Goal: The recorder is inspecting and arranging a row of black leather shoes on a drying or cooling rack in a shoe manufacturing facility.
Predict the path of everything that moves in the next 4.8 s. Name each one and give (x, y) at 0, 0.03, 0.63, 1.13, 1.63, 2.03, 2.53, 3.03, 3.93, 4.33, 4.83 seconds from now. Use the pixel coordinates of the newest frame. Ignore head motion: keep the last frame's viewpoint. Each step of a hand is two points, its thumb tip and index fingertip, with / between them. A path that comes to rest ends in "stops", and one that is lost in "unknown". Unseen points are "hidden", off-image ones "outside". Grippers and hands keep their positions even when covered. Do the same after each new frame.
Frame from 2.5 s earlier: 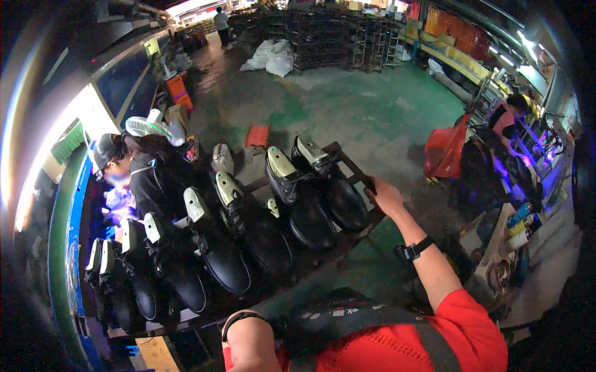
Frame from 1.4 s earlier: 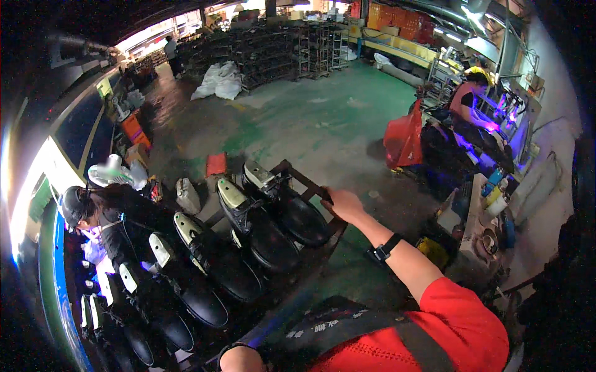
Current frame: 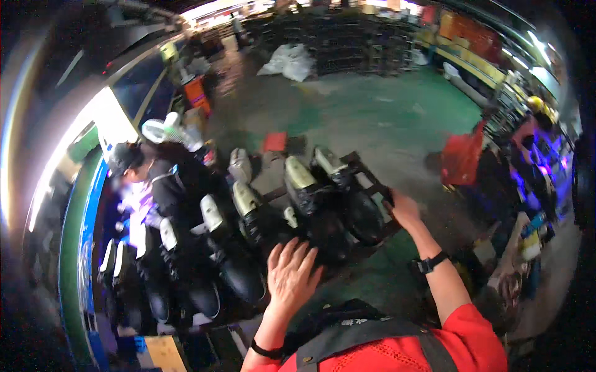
left hand: (319, 267)/(315, 248) (319, 267)/(315, 248) (321, 270)/(322, 256) (322, 277)/(324, 260) (317, 277)/(320, 266) (315, 278)/(319, 267) (309, 279)/(315, 269) (313, 284)/(318, 271) (325, 283)/(327, 265) stops
right hand: (384, 202)/(386, 191) (384, 202)/(387, 191) (391, 198)/(391, 185) (392, 197)/(393, 186) (391, 200)/(393, 189) (388, 199)/(390, 188) (386, 205)/(387, 190) (387, 204)/(388, 191) (395, 198)/(393, 184) stops

